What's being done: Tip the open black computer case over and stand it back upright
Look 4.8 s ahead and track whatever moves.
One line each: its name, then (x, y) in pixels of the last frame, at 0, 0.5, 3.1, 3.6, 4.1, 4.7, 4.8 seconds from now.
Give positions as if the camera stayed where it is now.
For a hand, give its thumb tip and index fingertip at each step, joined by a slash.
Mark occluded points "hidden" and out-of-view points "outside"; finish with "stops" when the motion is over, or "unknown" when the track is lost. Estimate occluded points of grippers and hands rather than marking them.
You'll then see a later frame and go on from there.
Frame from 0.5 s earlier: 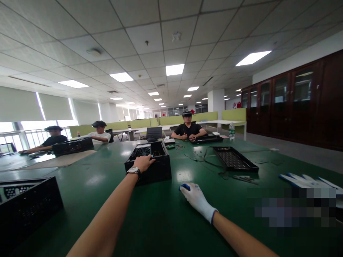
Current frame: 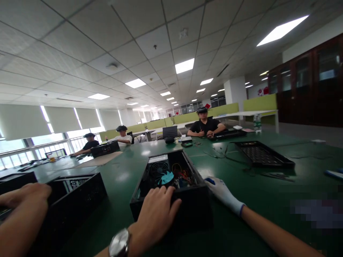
open black computer case with turquoise fan: (170, 187) hidden (171, 223) (169, 210) (168, 198) (169, 164) (169, 164)
right hand: (205, 180)/(205, 182) (209, 194)/(207, 192) unknown

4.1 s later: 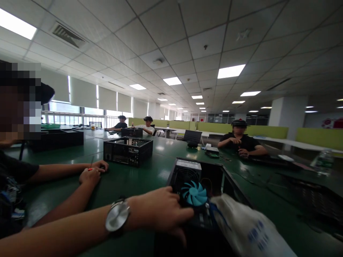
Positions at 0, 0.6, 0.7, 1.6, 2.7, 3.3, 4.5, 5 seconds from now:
open black computer case with turquoise fan: (203, 203) (199, 167) (199, 167) (199, 167) (199, 167) (201, 167) (194, 172) (202, 197)
left hand: (184, 243)/(185, 216) (189, 206)/(193, 195) (190, 208)/(194, 201) (189, 214)/(196, 212) (188, 212)/(196, 211) (204, 160)/(201, 157) (198, 166)/(193, 169) unknown
right hand: (218, 213)/(215, 201) (246, 216)/(238, 205) (248, 219)/(238, 206) (242, 215)/(237, 206) (239, 208)/(237, 199) (238, 203)/(237, 197) (246, 198)/(242, 199) (244, 199)/(240, 197)

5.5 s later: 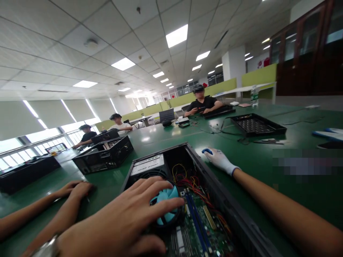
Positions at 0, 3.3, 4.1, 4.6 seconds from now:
open black computer case with turquoise fan: (180, 211) (169, 191) (169, 143) (169, 143)
left hand: outside/(184, 208) (163, 235)/(158, 223) (165, 173)/(168, 172) (166, 174)/(168, 169)
right hand: (205, 152)/(204, 151) (175, 229)/(173, 214) (200, 159)/(197, 156) (195, 160)/(195, 158)

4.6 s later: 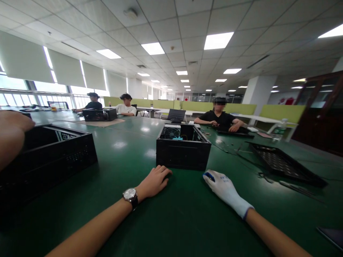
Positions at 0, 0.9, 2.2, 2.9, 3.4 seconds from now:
open black computer case with turquoise fan: (183, 146) (183, 146) (183, 146) (185, 145) (186, 164)
left hand: (168, 180)/(173, 175) (168, 180)/(172, 177) (168, 179)/(173, 174) (187, 145)/(181, 142) (185, 166)/(178, 166)
right hand: (206, 177)/(205, 174) (204, 177)/(204, 175) (208, 174)/(209, 171) (215, 167)/(214, 167) (226, 165)/(222, 166)

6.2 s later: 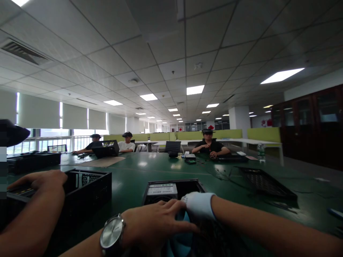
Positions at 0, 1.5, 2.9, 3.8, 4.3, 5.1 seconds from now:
open black computer case with turquoise fan: (180, 225) (181, 211) (183, 177) stops
left hand: outside/(202, 233) (181, 244)/(177, 229) (176, 218)/(180, 215) (176, 218)/(181, 216) (176, 218)/(180, 216) (178, 204)/(183, 200)

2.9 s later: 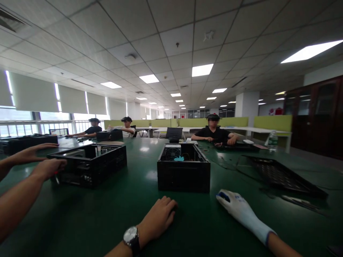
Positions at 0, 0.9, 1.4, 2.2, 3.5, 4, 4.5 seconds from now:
open black computer case with turquoise fan: (183, 167) (183, 167) (183, 167) (183, 167) hidden (196, 234) (188, 230)
left hand: (173, 214)/(178, 209) (172, 214)/(178, 211) (172, 214)/(178, 210) (176, 198)/(182, 192) unknown
right hand: (224, 206)/(218, 196) (219, 199)/(220, 193) (219, 200)/(220, 193) (217, 197)/(217, 193) (224, 192)/(220, 192) (225, 195)/(222, 195) (233, 208)/(230, 208)

